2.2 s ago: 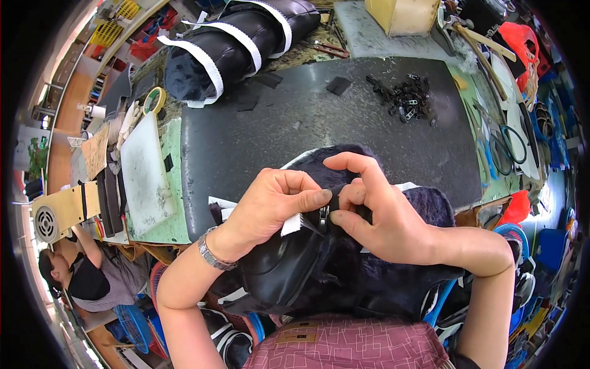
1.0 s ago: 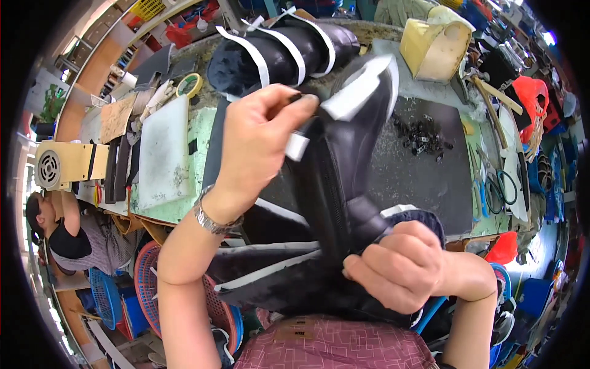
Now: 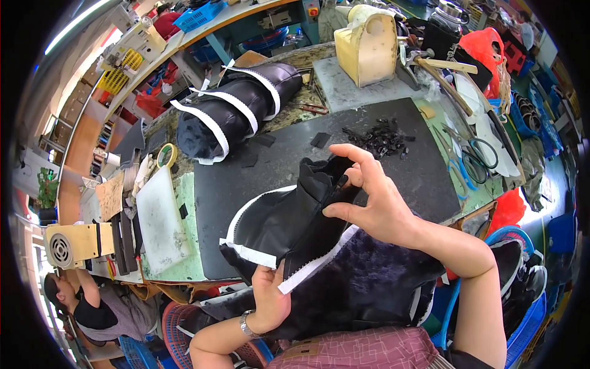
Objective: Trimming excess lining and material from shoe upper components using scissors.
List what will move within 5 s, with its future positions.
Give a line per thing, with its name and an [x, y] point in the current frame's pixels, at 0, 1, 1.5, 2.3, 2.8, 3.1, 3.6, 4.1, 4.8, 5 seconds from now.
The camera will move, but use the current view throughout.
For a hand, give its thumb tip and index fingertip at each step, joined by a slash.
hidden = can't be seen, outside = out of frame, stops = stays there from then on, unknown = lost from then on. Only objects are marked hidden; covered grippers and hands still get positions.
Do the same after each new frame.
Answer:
black fur-lined boot upper with white trim: [293, 223] [332, 207] [339, 209] [341, 208] [331, 211] [182, 205] [183, 146] [191, 151] stops
black fur-lined boot upper with white trim: [369, 281] [369, 281] [369, 281] [369, 281] [369, 281] [369, 281] [369, 281] [352, 282] [320, 229] [331, 243]
large scissors with dark green handles: [471, 150] [478, 167] [417, 180] [404, 193] [423, 153] [488, 146] [471, 159] [465, 162] stops
left hand: [283, 263]/[284, 250] [340, 187]/[332, 179] [345, 189]/[342, 184] [342, 179]/[337, 173] [302, 225]/[299, 202] [153, 189]/[156, 178] [171, 130]/[197, 121] [254, 330]/[276, 318] [259, 245]/[264, 226] [324, 225]/[335, 192]
right hand: [330, 214]/[334, 149] [482, 176]/[485, 163] [431, 212]/[431, 161] [404, 219]/[438, 190] [415, 164]/[441, 185] [481, 148]/[497, 146] [476, 173]/[489, 161] [415, 312]/[397, 295] [360, 262]/[337, 256] [367, 211]/[363, 202]

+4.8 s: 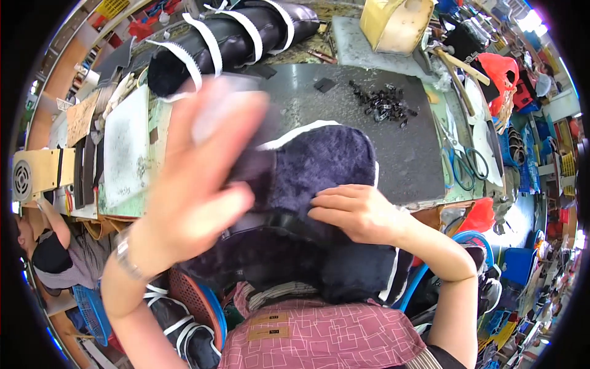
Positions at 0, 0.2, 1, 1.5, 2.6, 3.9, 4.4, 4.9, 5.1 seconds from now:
black fur-lined boot upper with white trim: [295, 180] [299, 195] [309, 195] [305, 197] [304, 196] [285, 191] [277, 193] [278, 184] [274, 93]
small black zipper slider: hidden hidden [349, 149] [344, 146] hidden [311, 185] [301, 184] [301, 186] hidden
left hand: [236, 177]/[247, 154] [305, 173]/[326, 139] [330, 169]/[326, 147] [335, 162]/[332, 160] [338, 157]/[335, 159] [308, 169]/[305, 176] [312, 168]/[313, 174] [305, 142]/[302, 152] [230, 62]/[240, 66]
right hand: [337, 221]/[315, 209] [353, 168]/[350, 158] [353, 148]/[347, 142] [349, 143]/[342, 136] [357, 209]/[360, 205] [321, 191]/[315, 128] [319, 199]/[314, 182] [317, 186]/[313, 177] [337, 196]/[335, 189]

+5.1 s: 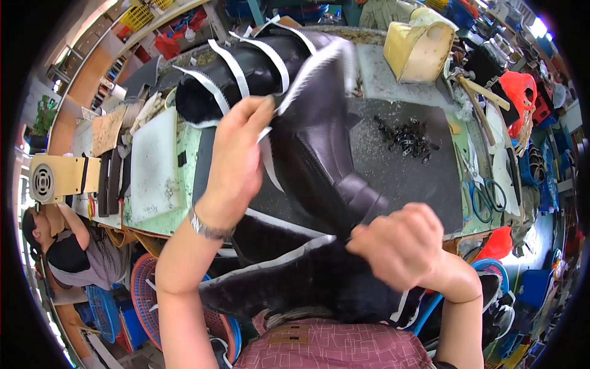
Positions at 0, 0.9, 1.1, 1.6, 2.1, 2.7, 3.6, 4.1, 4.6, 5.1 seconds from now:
black fur-lined boot upper with white trim: [318, 148] [295, 205] [290, 178] [335, 208] [333, 206] [333, 207] [269, 212] [180, 106] [185, 116] [185, 116]
black fur-lined boot upper with white trim: [318, 281] [318, 281] [318, 281] [318, 281] [318, 281] [318, 281] [318, 281] [318, 281] [323, 283] [329, 229]
large scissors with dark green handles: [480, 185] [480, 185] [480, 185] [494, 187] [426, 198] [413, 209] [460, 168] [474, 183] stops
left hand: [270, 101]/[280, 105] [269, 248]/[268, 241] [233, 164]/[238, 162] [350, 193]/[358, 188] [351, 188]/[353, 181] [354, 183]/[355, 179] [239, 220]/[230, 224] [183, 78]/[194, 77] [240, 325]/[265, 310] [313, 235]/[323, 220]
right hand: [367, 238]/[367, 233] [355, 203]/[372, 148] [361, 274]/[363, 241] [495, 196]/[504, 187] [435, 224]/[444, 187] [413, 232]/[431, 221] [456, 165]/[461, 191] [468, 190]/[481, 169] [381, 302]/[367, 293] [353, 273]/[346, 256]

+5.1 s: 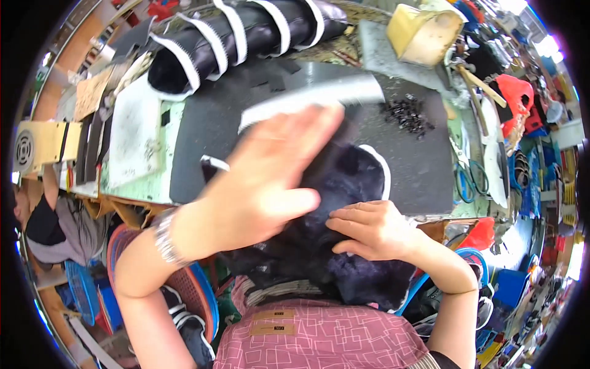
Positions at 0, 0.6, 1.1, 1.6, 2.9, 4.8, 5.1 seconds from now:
black fur-lined boot upper with white trim: [323, 189] [304, 213] [306, 221] [308, 218] [309, 212] [302, 214] [305, 210]
small black zipper slider: hidden [402, 127] [384, 174] [375, 158] hidden [329, 191] [322, 212]
left hand: [305, 195]/[316, 179] [372, 190]/[359, 173] [343, 184]/[357, 157] [357, 168]/[354, 163] [371, 157]/[365, 154] [338, 172]/[332, 185] [336, 171]/[326, 185]
right hand: [341, 244]/[335, 225] [403, 134]/[406, 129] [390, 170]/[390, 161] [382, 155]/[376, 143] [348, 244]/[352, 241] [343, 208]/[340, 177] [342, 224]/[335, 207]

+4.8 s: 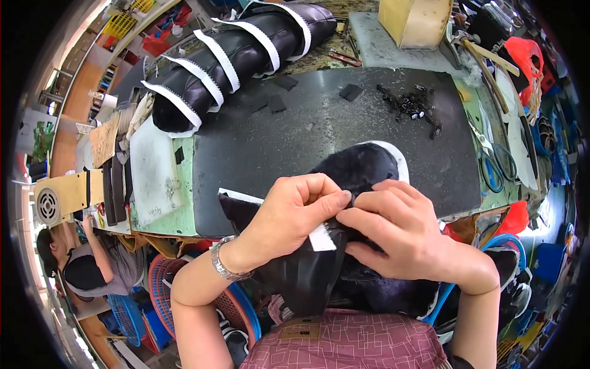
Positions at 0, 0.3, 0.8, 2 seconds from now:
small black zipper slider: [339, 220] [338, 238] [346, 239] [346, 234]
left hand: [348, 197]/[345, 209] [347, 195]/[340, 209] [345, 188]/[338, 202] [343, 204]/[332, 214]
right hand: [358, 233]/[348, 207] [360, 245]/[349, 233] [357, 246]/[352, 235] [354, 234]/[348, 233]

